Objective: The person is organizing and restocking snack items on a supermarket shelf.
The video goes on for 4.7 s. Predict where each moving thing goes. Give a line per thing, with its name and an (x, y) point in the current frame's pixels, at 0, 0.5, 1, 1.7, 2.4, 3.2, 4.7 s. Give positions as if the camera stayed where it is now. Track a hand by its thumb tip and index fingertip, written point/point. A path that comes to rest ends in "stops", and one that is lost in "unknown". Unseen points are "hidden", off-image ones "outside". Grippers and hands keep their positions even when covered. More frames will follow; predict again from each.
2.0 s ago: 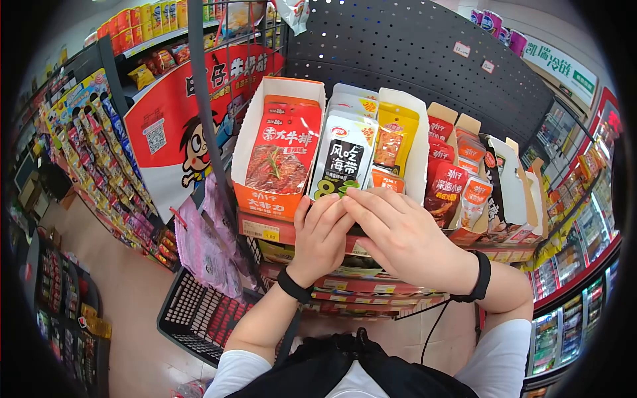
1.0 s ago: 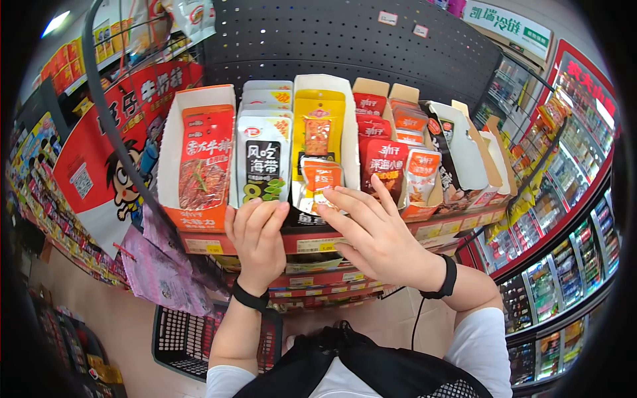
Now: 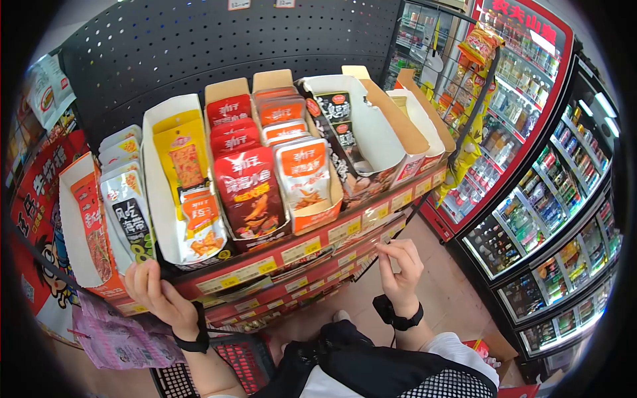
orange and white fish snack box: (428, 114) (428, 114) (428, 114) (440, 117) (463, 139) (469, 124) (411, 111)
box of golden egg snack packets: (418, 127) (418, 127) (418, 127) (428, 126) (434, 123) (444, 129) (444, 129)
left hand: (159, 282)/(149, 261) (159, 278)/(140, 260) (428, 226)/(440, 203) (435, 184)/(442, 154) (436, 184)/(442, 152) (469, 186)/(465, 173) (372, 256)/(378, 242)
right hand: (380, 254)/(380, 247) (442, 206)/(444, 199) (456, 186)/(459, 176) (460, 157)/(461, 147) (481, 192)/(493, 179) (503, 184)/(505, 170) (428, 172)/(429, 155)

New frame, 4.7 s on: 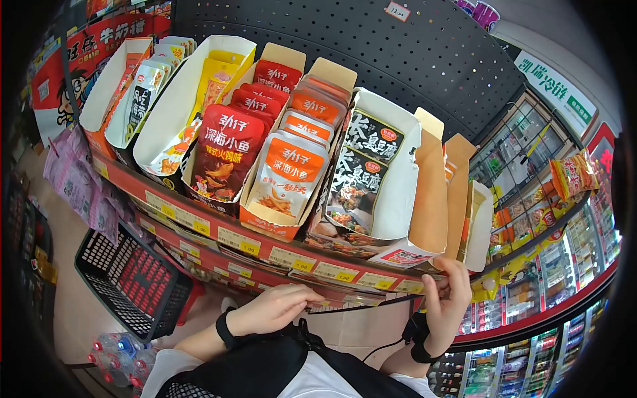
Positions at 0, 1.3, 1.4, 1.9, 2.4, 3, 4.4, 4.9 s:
black and white stinky tofu box: (366, 171) (393, 181) (418, 190) stops
red and white fish snack box: (422, 194) (492, 222) (499, 222) (430, 153) (391, 155) (356, 176) stops
left hand: (303, 305)/(321, 298) (399, 266)/(409, 254) (407, 270)/(421, 254) (339, 325)/(365, 312) (292, 325)/(310, 316) (308, 326)/(326, 320) unknown
right hand: (426, 276)/(440, 259) (481, 297)/(507, 290) (475, 297)/(509, 293) (409, 264)/(461, 259) (368, 255)/(396, 249) (354, 244)/(360, 212) unknown

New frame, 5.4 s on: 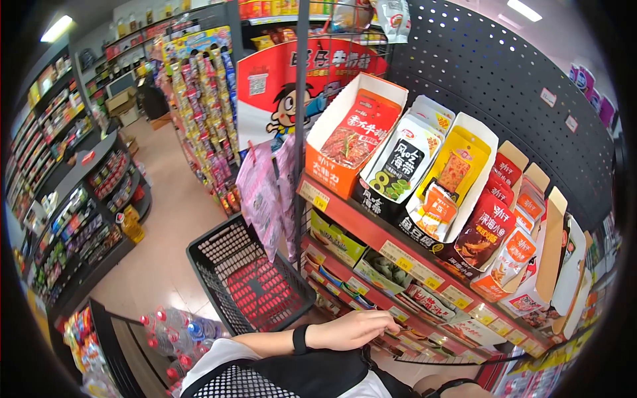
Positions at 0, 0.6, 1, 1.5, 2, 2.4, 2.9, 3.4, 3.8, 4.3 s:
left hand: (383, 330)/(396, 329) (370, 304)/(388, 307) (390, 279)/(400, 275) (408, 277)/(412, 270) (399, 268)/(402, 262) (388, 265)/(389, 259) (373, 256)/(378, 252) (364, 247)/(367, 255) (359, 251)/(360, 258) (359, 266)/(354, 272)

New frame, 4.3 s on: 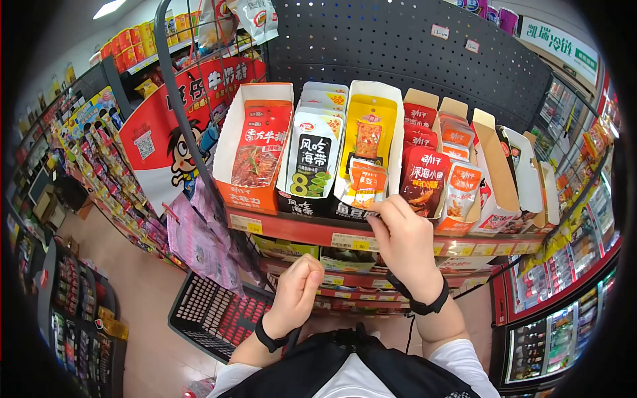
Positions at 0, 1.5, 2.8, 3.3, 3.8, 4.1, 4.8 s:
right hand: (374, 219)/(375, 208) (365, 236)/(376, 207) (363, 231)/(374, 206) (363, 231)/(374, 206) (364, 230)/(375, 208) (367, 227)/(375, 207) (374, 239)/(376, 221)

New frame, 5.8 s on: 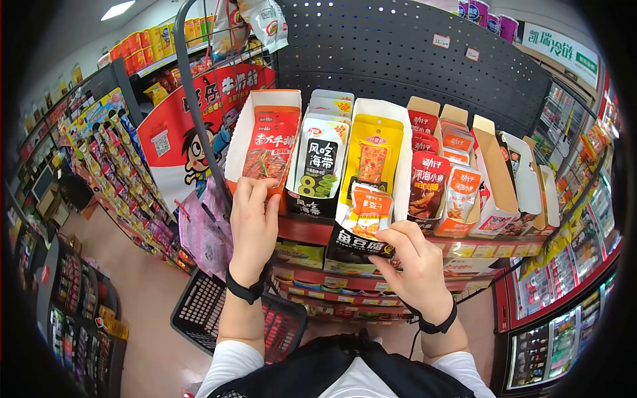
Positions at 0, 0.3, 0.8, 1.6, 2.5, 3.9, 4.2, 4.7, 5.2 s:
yellow and black fish tofu box: (370, 181) (372, 179) (374, 196) (411, 215) (473, 208) (322, 151) (327, 155) stops
black box of white kelp packets: (320, 156) (320, 156) (320, 156) (320, 156) (359, 156) (380, 164) stops
left hand: (274, 197)/(272, 186) (274, 197)/(271, 189) (274, 197)/(270, 189) (272, 200)/(271, 181) (362, 212)/(367, 204) (316, 299)/(327, 290) (320, 301)/(332, 292) (329, 301)/(340, 298) (354, 321)/(366, 319)
right hand: (376, 260)/(381, 236) (375, 259)/(384, 242) (378, 287)/(389, 277) (410, 329)/(432, 331) (446, 315)/(478, 315) (337, 211)/(333, 201) (336, 232)/(327, 207) (358, 314)/(361, 310) (362, 340)/(369, 335)

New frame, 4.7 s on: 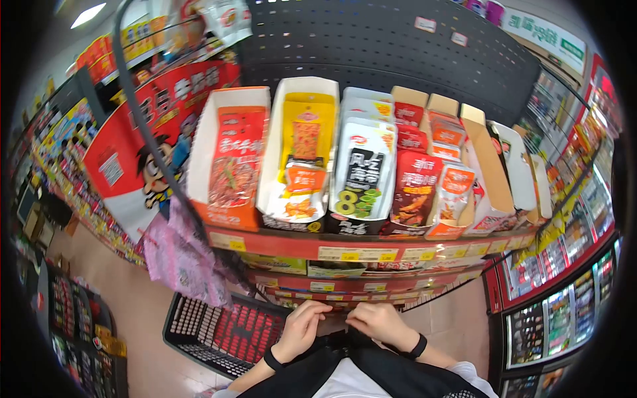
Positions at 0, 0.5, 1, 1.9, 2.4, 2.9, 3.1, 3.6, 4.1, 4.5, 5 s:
left hand: (317, 313)/(329, 309) (345, 329)/(358, 326) (373, 333)/(384, 332) (449, 327)/(456, 322) (442, 334)/(450, 326) (437, 338)/(446, 328) (438, 338)/(446, 328) (438, 338)/(445, 328) (441, 336)/(448, 326) (442, 337)/(448, 329) (445, 339)/(448, 332)
right hand: (350, 323)/(352, 319) (356, 344)/(363, 338) (379, 351)/(387, 346) (448, 339)/(449, 332) (444, 339)/(445, 332) (466, 300)/(468, 287) (477, 269)/(483, 250) (478, 271)/(482, 265) (478, 276)/(481, 272) stops

